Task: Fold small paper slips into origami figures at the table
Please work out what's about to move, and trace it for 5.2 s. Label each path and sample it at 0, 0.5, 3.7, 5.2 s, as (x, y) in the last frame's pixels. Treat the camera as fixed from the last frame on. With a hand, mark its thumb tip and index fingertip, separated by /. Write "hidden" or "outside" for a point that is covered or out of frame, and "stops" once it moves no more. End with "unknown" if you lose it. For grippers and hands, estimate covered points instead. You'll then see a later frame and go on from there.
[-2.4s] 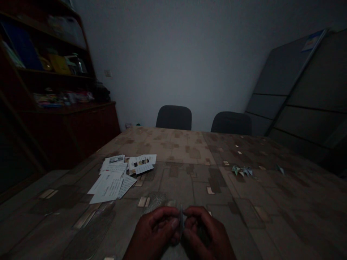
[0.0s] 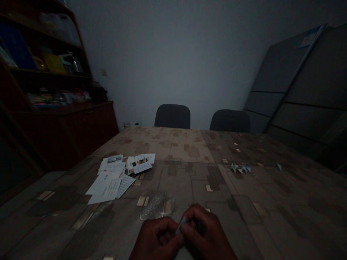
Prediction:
pale blue folded paper figure: (181, 225) (187, 230) (187, 224) (187, 228)
left hand: (183, 234)/(180, 245) (177, 233)/(186, 235) unknown
right hand: (184, 228)/(183, 230) (187, 216)/(188, 221) (186, 223)/(189, 212) (191, 228)/(190, 217)

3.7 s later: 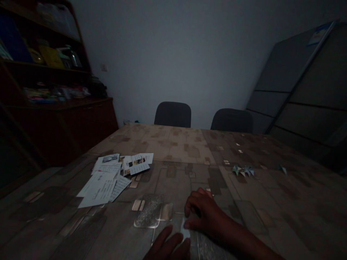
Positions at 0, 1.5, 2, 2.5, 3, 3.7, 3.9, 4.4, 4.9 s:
pale blue folded paper figure: (185, 230) (185, 236) (184, 237) (187, 237) (182, 234) (175, 220) (173, 220) (178, 227) (180, 234)
right hand: (184, 230)/(188, 218) (189, 235)/(188, 224) (190, 236)/(190, 239) (181, 217)/(185, 224) (193, 240)/(190, 233) (183, 227)/(181, 236) (179, 232)/(178, 242) (189, 224)/(188, 228) (191, 240)/(191, 244)

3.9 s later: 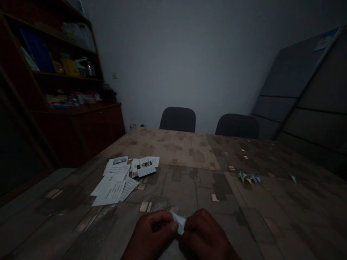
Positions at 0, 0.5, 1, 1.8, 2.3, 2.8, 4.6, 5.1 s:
pale blue folded paper figure: (179, 222) (184, 229) (186, 236) (187, 238) (188, 240) (188, 239) (185, 247) (186, 254)
left hand: (177, 225)/(175, 232) (182, 226)/(174, 229) (185, 237)/(178, 233) (186, 236)/(179, 237) (188, 248)/(179, 241) (187, 241)/(180, 239) unknown
right hand: (185, 233)/(184, 245) (194, 227)/(194, 232) (197, 243)/(197, 247) (192, 247)/(191, 246) (194, 251)/(192, 248) (197, 245)/(193, 242) (189, 247)/(187, 245) (189, 243)/(190, 244)

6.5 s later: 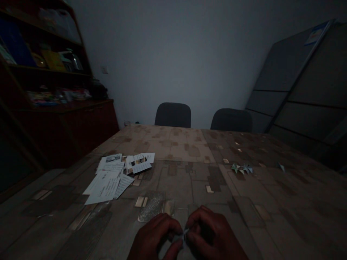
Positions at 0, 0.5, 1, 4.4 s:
right hand: (193, 235)/(188, 234) (187, 232)/(188, 241) (185, 225)/(187, 222) (192, 220)/(192, 223)

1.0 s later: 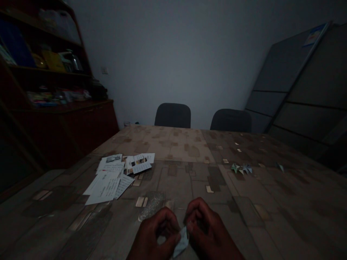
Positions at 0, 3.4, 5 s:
right hand: (185, 225)/(187, 222) (192, 219)/(192, 223) (188, 232)/(189, 230)

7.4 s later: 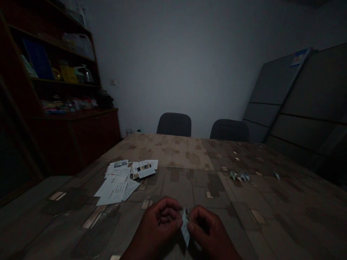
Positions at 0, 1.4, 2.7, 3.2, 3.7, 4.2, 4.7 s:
left hand: (181, 222)/(179, 213) (183, 219)/(182, 219) (186, 227)/(187, 225) (186, 226)/(181, 226) (184, 225)/(179, 221) (185, 226)/(180, 225) (183, 225)/(180, 220)
right hand: (185, 224)/(191, 230) (191, 229)/(184, 230) (192, 223)/(194, 230) (191, 226)/(193, 231) (190, 225)/(191, 217) (191, 225)/(193, 230) (188, 224)/(193, 223)

